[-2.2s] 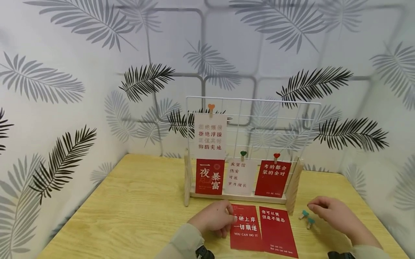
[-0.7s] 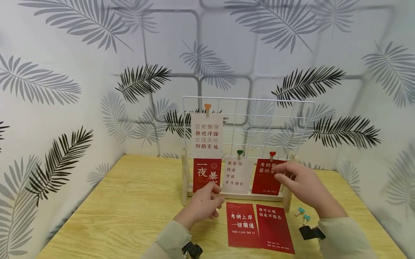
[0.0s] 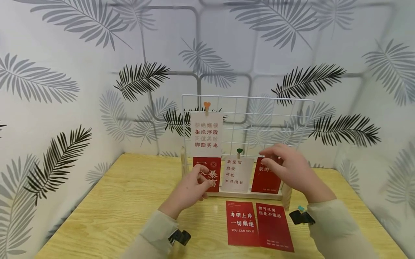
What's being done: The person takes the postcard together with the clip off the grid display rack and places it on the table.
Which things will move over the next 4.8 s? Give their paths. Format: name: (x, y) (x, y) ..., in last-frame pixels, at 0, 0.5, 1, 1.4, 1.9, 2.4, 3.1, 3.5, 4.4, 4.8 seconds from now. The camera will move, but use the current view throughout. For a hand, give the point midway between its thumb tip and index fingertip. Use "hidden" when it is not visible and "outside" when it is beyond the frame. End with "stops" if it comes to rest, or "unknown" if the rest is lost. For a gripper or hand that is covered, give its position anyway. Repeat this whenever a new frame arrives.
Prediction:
left hand: (212, 173) (206, 163) (199, 151) (195, 146) (194, 138) (196, 137) (196, 133) (195, 133) stops
right hand: (257, 155) (249, 146) (239, 130) (230, 119) (218, 113) (211, 110) (208, 110) stops

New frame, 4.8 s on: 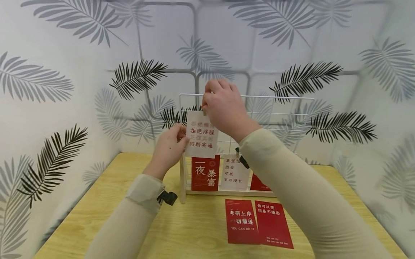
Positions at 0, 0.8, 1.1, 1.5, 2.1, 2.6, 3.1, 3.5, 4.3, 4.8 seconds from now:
white postcard with four rows of red characters: (202, 135) (201, 134) (201, 135) (202, 141) (203, 153) (205, 169) (204, 183) (204, 194) (203, 202) (203, 207)
orange heart clip: (204, 111) (213, 109) (216, 112) (220, 115) (241, 136) (266, 155) (293, 171) (305, 184) (311, 200) (312, 209)
left hand: (191, 134) (191, 135) (191, 136) (192, 142) (192, 153) (195, 165) (195, 179) (195, 187) (194, 194) (194, 199)
right hand: (205, 108) (213, 108) (216, 110) (222, 116) (240, 132) (265, 153) (288, 167) (299, 177) (303, 192) (305, 198)

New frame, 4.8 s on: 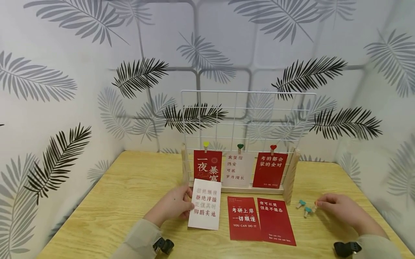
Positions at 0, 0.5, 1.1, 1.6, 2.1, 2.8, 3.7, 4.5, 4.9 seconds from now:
white postcard with four rows of red characters: (205, 204) (205, 209) (206, 214) (207, 217) (210, 218) stops
orange heart clip: (315, 206) (314, 212) stops
left hand: (196, 197) (196, 202) (197, 204) (197, 205) (197, 205) (200, 200) (218, 181) (232, 173) (238, 172)
right hand: (308, 196) (307, 200) (307, 203) (306, 203) (305, 202) (303, 195) (291, 166) (278, 153) (275, 149)

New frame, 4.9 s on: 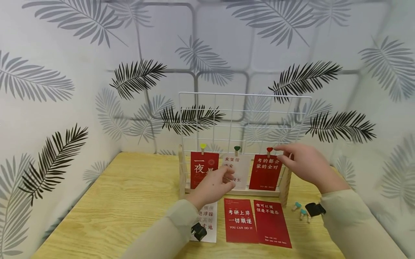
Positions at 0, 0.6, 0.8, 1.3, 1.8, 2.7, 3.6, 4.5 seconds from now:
left hand: (234, 174) (244, 174) (246, 174) (249, 177) (252, 176) (252, 173) (251, 174) (247, 174)

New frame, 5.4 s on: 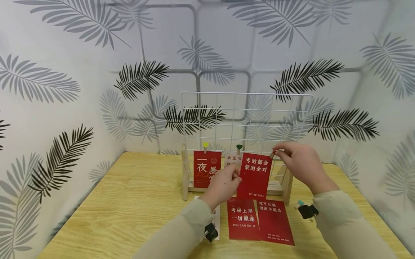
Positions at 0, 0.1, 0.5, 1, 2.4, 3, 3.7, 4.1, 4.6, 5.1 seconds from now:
red TO BE NO.1 postcard: (254, 177) (254, 177) (248, 179) (236, 182) (175, 174) (164, 185) (169, 192) (167, 194) (165, 195) (167, 198)
red heart clip: (272, 154) (272, 154) (274, 156) (279, 160) (304, 177) (314, 191) (320, 208) (320, 216) stops
left hand: (239, 173) (239, 174) (233, 177) (218, 181) (161, 181) (154, 192) (157, 198) stops
right hand: (270, 150) (270, 151) (270, 153) (274, 157) (300, 171) (308, 185) (312, 201) (312, 207) stops

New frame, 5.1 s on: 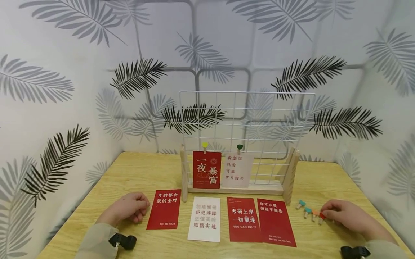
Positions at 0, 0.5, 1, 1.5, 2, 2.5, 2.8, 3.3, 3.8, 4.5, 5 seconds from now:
left hand: (155, 199) (155, 192) (155, 187) (161, 179) (169, 174) (188, 172) (197, 170) (209, 165) (222, 166) (227, 167) (228, 168)
right hand: (314, 205) (313, 199) (311, 191) (300, 179) (287, 173) (276, 170) (270, 166) (259, 158) (250, 151) (240, 146) (240, 147)

